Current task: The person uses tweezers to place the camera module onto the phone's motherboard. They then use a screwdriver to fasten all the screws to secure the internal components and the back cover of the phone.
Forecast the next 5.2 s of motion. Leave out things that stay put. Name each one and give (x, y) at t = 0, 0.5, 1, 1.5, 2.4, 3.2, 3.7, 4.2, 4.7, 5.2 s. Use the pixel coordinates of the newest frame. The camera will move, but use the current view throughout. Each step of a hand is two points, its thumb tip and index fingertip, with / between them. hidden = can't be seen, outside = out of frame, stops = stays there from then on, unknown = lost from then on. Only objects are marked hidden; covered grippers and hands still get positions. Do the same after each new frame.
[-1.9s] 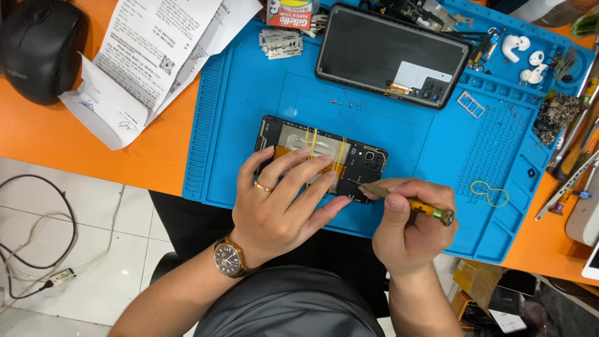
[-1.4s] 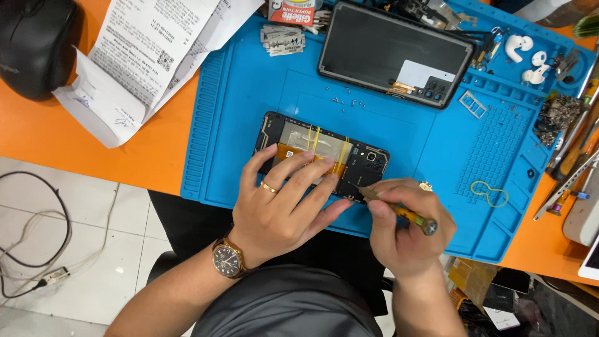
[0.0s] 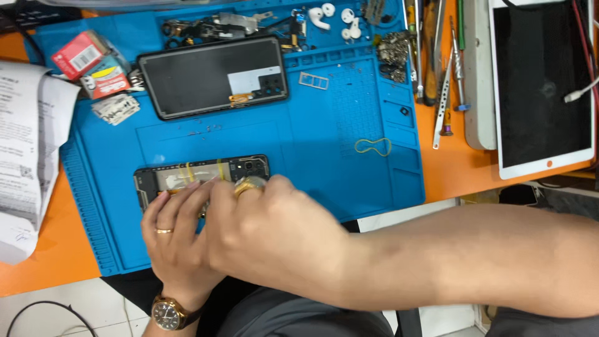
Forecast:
yellow-handled precision screwdriver: hidden hidden (262, 190) (281, 124) (273, 143) (304, 171) (301, 165) (302, 164) (268, 164) hidden
opened black phone with rubber bands: (202, 185) (191, 188) (182, 192) (189, 187) stops
left hand: (222, 215)/(221, 191) (233, 217)/(223, 194) (222, 220)/(209, 197) (232, 216)/(216, 194) (253, 227)/(227, 190) (249, 223)/(234, 185) (249, 222)/(235, 184) (248, 221)/(235, 184) (247, 221)/(235, 185) (245, 226)/(236, 189)
right hand: (230, 212)/(232, 209) (241, 210)/(269, 221) (254, 208)/(286, 197) (264, 142)/(261, 125) (257, 152)/(263, 138) (292, 178)/(294, 165) (289, 175)/(293, 161) (289, 172)/(293, 159) (257, 174)/(248, 157) (249, 170)/(278, 158)

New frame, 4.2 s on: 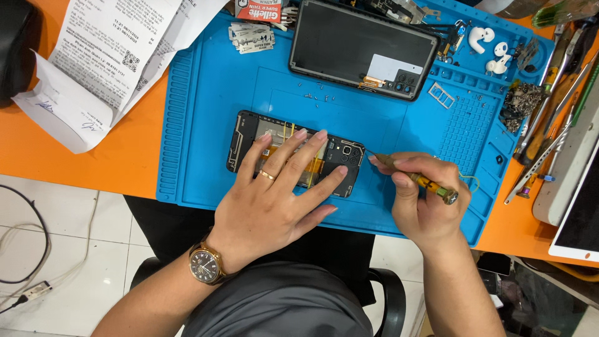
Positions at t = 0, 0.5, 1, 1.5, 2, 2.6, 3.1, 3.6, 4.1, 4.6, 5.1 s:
yellow-handled precision screwdriver: (416, 178) (406, 169) hidden hidden hidden (414, 109) (403, 110) (396, 200) (372, 197) (348, 183) (341, 200)
opened black phone with rubber bands: (296, 154) (296, 154) (298, 158) (304, 160) (310, 171) (298, 159) (295, 156) (299, 152) (302, 153) (300, 133) (276, 139)
left hand: (339, 210)/(347, 171) (340, 209)/(347, 172) (338, 214)/(349, 177) (338, 217)/(351, 180) (345, 219)/(365, 178) (339, 212)/(347, 177) (336, 208)/(341, 175) (329, 200)/(327, 193) (320, 203)/(324, 198) (323, 159)/(327, 151) (301, 176)/(303, 170)
right hand: (400, 180)/(403, 169) (386, 173)/(387, 154) (372, 165)/(410, 166) (378, 152)/(394, 158) (386, 161)/(382, 169) (402, 109)/(409, 104) (390, 111)/(398, 106) (395, 199)/(386, 196) (359, 200)/(357, 197) (338, 196)/(329, 172) (338, 204)/(325, 189)

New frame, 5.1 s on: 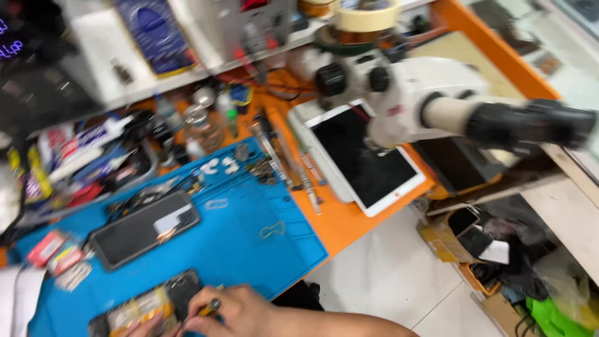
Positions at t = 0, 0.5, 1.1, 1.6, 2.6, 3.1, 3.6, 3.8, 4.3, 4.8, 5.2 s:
yellow-handled precision screwdriver: (202, 313) (215, 303) (217, 280) (197, 290) (191, 279) (187, 274) (145, 257) (144, 256) (194, 281) (207, 286) (205, 294)
opened black phone with rubber bands: (147, 309) (138, 318) (137, 317) (141, 314) (145, 316) (145, 316) (147, 314) (148, 311) (129, 323) (133, 321) (134, 320)
left hand: (190, 316)/(188, 311) (182, 328)/(166, 321) (184, 326)/(163, 308) (197, 330)/(175, 306) (209, 327)/(190, 306) (204, 329)/(189, 307) (201, 329)/(189, 309) (204, 328)/(191, 307) (181, 334)/(159, 314) (181, 335)/(179, 327) (183, 333)/(181, 328)
right hand: (194, 320)/(189, 315) (207, 309)/(210, 303) (206, 288)/(216, 277) (189, 301)/(180, 297) (191, 292)/(214, 280) (181, 289)/(187, 280) (135, 262)/(150, 252) (135, 263)/(147, 255) (188, 280)/(196, 280) (202, 287)/(209, 287) (198, 295)/(208, 294)

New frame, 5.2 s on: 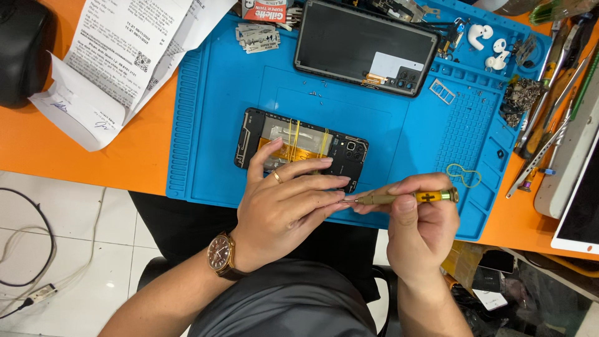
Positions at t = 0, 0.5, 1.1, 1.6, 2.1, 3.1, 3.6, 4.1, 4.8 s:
yellow-handled precision screwdriver: (405, 198) (400, 210) (392, 225) (379, 207) (373, 214) hidden hidden (364, 207) (360, 204)
opened black phone with rubber bands: (301, 151) (300, 149) (299, 150) (298, 150) (314, 151) (304, 157) stops
left hand: (345, 207)/(349, 202) (344, 204)/(345, 201) (346, 204)/(341, 205) (296, 171)/(300, 167) (305, 178)/(320, 168) (299, 183)/(302, 176) (303, 182)/(305, 175) (306, 187)/(299, 185) (305, 188)/(302, 185)
right hand: (407, 196)/(397, 195) (394, 214)/(393, 206) (388, 225)/(385, 219) (366, 213)/(369, 201) (355, 221)/(335, 196) (333, 205)/(336, 203) (349, 217)/(365, 226) (350, 213)/(359, 202) (346, 208)/(352, 194)

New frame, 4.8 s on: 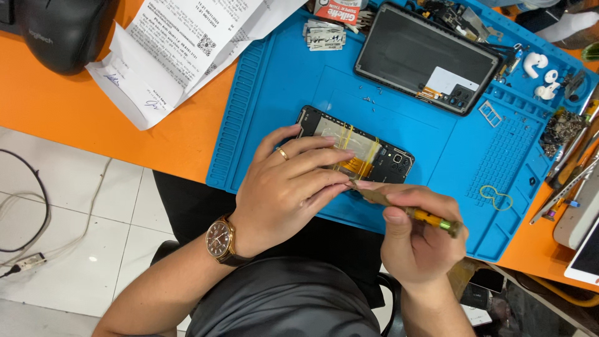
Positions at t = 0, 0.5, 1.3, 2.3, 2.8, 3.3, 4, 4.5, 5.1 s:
yellow-handled precision screwdriver: (408, 210) (428, 213) (429, 238) (400, 212) (404, 215) (439, 107) (418, 189) (411, 208) (497, 212)
opened black phone with rubber bands: (351, 154) (350, 155) (351, 153) (347, 158) (348, 157) (345, 159) (340, 159) (341, 157) (357, 157)
left hand: (351, 187)/(347, 184) (364, 207)/(355, 169) (362, 188)/(356, 168) (360, 191)/(353, 172) (361, 195)/(354, 173) (359, 197)/(353, 174) (348, 208)/(350, 199) (352, 205)/(346, 193) (355, 204)/(366, 156)
right hand: (395, 213)/(398, 199) (414, 216)/(416, 203) (406, 237)/(412, 227) (409, 231)/(444, 247) (430, 229)/(420, 238) (430, 108)/(432, 106) (421, 192)/(409, 186) (409, 210)/(407, 200) (502, 213)/(494, 204)

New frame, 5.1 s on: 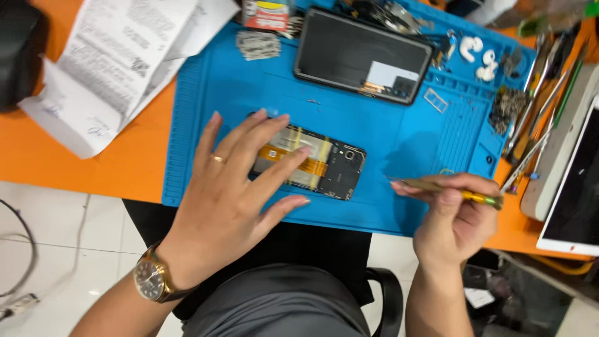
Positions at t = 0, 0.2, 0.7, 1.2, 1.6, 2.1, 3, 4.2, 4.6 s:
yellow-handled precision screwdriver: (447, 191) (441, 189) (492, 181) (454, 175) (473, 181) (468, 182) (415, 184) (373, 154) (383, 156)
opened black phone with rubber bands: (301, 156) (312, 159) (298, 158) (151, 121) (308, 177) (308, 168) (310, 164) (303, 165) (303, 167)
left hand: (308, 202)/(308, 154) (299, 197)/(303, 138) (269, 188)/(276, 151) (216, 144)/(198, 96) (336, 199)/(332, 178) (318, 197)/(349, 148) (349, 213)/(347, 184) (361, 224)/(352, 187) (361, 219)/(352, 187)
right hand: (450, 192)/(446, 184) (442, 191)/(434, 181) (496, 180)/(480, 180) (469, 175)/(445, 172) (489, 183)/(463, 178) (484, 183)/(460, 179) (404, 188)/(407, 178) (370, 174)/(399, 166) (380, 174)/(402, 165)

